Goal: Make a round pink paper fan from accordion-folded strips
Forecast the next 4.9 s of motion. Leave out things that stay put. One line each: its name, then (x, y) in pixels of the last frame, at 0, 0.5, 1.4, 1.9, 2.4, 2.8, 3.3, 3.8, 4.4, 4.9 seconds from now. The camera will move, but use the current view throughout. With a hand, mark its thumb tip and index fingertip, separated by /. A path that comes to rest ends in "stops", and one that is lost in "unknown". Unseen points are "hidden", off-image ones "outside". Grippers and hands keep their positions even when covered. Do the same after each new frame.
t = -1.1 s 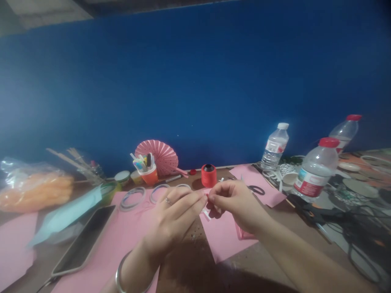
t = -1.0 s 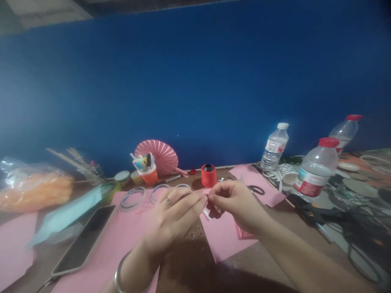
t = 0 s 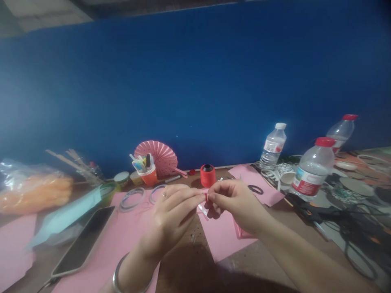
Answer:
dotted pink pleated paper section: (203, 195) (190, 195) (186, 211) (189, 208) (179, 193) (184, 194) (187, 194) (185, 197) (189, 204) (189, 204)
plain pink pleated paper section: (242, 230) (242, 230) (242, 230) (257, 239) (216, 185) (206, 185) (212, 180) stops
white tape backing strip: (203, 202) (201, 191) (237, 186) stops
left hand: (195, 206)/(206, 198) (180, 185)/(176, 177) (186, 196)/(184, 195) (193, 201)/(196, 200) (192, 200)/(189, 202) (194, 202)/(195, 202) (195, 201)/(195, 205) (193, 203)/(192, 204) (199, 209)/(196, 208) (199, 209)/(197, 205)
right hand: (207, 195)/(210, 203) (215, 196)/(213, 196) (241, 179)/(237, 178) (242, 221)/(238, 223) (217, 188)/(215, 187) (211, 197)/(211, 198) (210, 201)/(209, 203) (209, 209)/(210, 205) (211, 211)/(216, 203) (212, 211)/(216, 204)

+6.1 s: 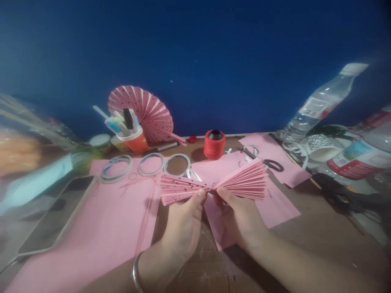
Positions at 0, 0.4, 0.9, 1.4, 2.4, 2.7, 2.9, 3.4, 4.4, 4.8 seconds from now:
dotted pink pleated paper section: (180, 189) (181, 190) (177, 183) (175, 194) (178, 179) (178, 176) stops
plain pink pleated paper section: (246, 181) (244, 180) (247, 187) (256, 192) (246, 179) (240, 177) (237, 175) (230, 170) (235, 170) (236, 169)
left hand: (203, 190)/(199, 183) (204, 191)/(200, 181) (209, 193)/(202, 179) (210, 201)/(196, 185) (210, 192)/(207, 182) (205, 189)/(207, 185) (205, 190)/(206, 187) (208, 191)/(209, 187) (205, 191)/(204, 183) (203, 192)/(201, 185)
right hand: (219, 188)/(219, 183) (220, 188)/(220, 185) (216, 194)/(214, 185) (218, 202)/(221, 191) (216, 193)/(214, 184) (215, 191)/(212, 185) (214, 190)/(211, 188) (214, 191)/(209, 190) (215, 191)/(212, 190) (217, 191)/(213, 192)

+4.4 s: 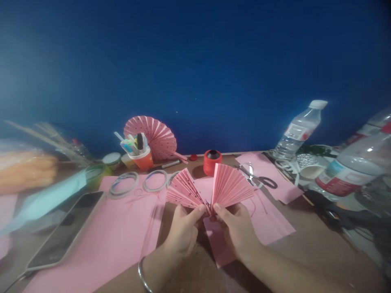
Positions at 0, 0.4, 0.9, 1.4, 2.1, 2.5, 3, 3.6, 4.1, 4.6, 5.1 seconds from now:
dotted pink pleated paper section: (185, 191) (184, 191) (176, 189) (178, 189) (180, 190) (181, 191) (185, 192) (181, 194) (182, 198) (183, 200) (180, 201)
plain pink pleated paper section: (230, 186) (231, 185) (234, 186) (238, 189) (217, 178) (214, 177) (211, 181) (223, 175) (243, 203) (244, 210) (244, 204)
left hand: (205, 205)/(204, 198) (203, 206)/(202, 199) (196, 201)/(195, 203) (199, 203)/(199, 205) (201, 203)/(200, 203) (202, 204)/(201, 203) (198, 203)/(198, 203) (201, 203)/(198, 197) (199, 206)/(197, 199) (200, 208)/(199, 202) (203, 208)/(198, 197)
right hand: (214, 205)/(211, 204) (215, 205)/(213, 206) (215, 202)/(212, 205) (216, 197)/(213, 197) (222, 190)/(216, 197) (223, 191)/(215, 194) (226, 191)/(223, 195) (218, 197)/(215, 191) (215, 212)/(217, 200) (215, 214)/(218, 204) (216, 211)/(214, 202)

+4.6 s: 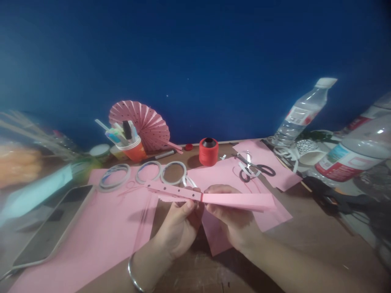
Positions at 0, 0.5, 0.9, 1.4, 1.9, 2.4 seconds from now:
dotted pink pleated paper section: (174, 193) (171, 193) (170, 189) (170, 193) (163, 186) (173, 201)
plain pink pleated paper section: (240, 201) (241, 194) (237, 187) (235, 190) (234, 181) (227, 177)
left hand: (193, 200)/(192, 193) (196, 200)/(191, 189) (197, 198)/(190, 191) (197, 197)/(191, 188) (189, 189)/(187, 185) (200, 208)/(198, 193)
right hand: (208, 205)/(211, 196) (210, 203)/(209, 193) (209, 201)/(208, 190) (209, 200)/(210, 189) (215, 196)/(215, 190) (213, 194)/(212, 187)

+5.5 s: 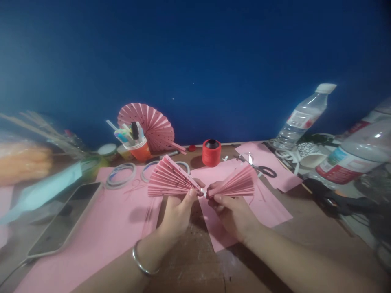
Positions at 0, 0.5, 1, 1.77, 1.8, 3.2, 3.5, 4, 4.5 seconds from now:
dotted pink pleated paper section: (170, 179) (176, 184) (176, 183) (176, 182) (176, 182) (180, 180) (182, 179) (184, 178) (185, 178)
plain pink pleated paper section: (236, 182) (238, 186) (240, 186) (239, 183) (239, 183) (233, 180) (227, 174) stops
left hand: (196, 188)/(202, 187) (201, 193)/(199, 186) (202, 193)/(201, 187) (201, 191)/(201, 184) (201, 191)/(202, 184) (204, 191)/(205, 187) (204, 193)/(204, 189) (204, 194)/(207, 196) (204, 194)/(208, 197)
right hand: (214, 196)/(215, 188) (212, 198)/(212, 188) (214, 197)/(211, 186) (213, 196)/(212, 185) (213, 195)/(212, 185) (212, 194)/(212, 187) (211, 195)/(209, 189) (209, 196)/(205, 191) (209, 195)/(206, 192)

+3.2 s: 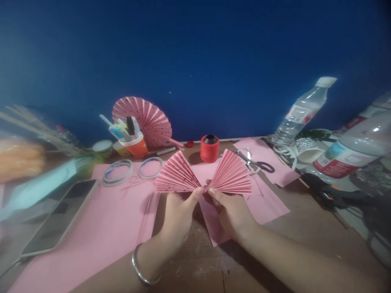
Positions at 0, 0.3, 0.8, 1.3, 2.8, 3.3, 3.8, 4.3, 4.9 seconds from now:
plain pink pleated paper section: (231, 175) (226, 170) (224, 170) (225, 170) (222, 171) stops
left hand: (201, 187)/(203, 183) (202, 188)/(202, 185) (202, 190)/(205, 192) (202, 190)/(206, 192) (202, 191)/(206, 193) (202, 192)/(206, 191) (202, 192)/(206, 190) (202, 192)/(206, 197) (203, 192)/(206, 196)
right hand: (210, 190)/(210, 182) (209, 190)/(207, 185) (207, 192)/(203, 187) (207, 191)/(204, 188) (207, 192)/(203, 190) stops

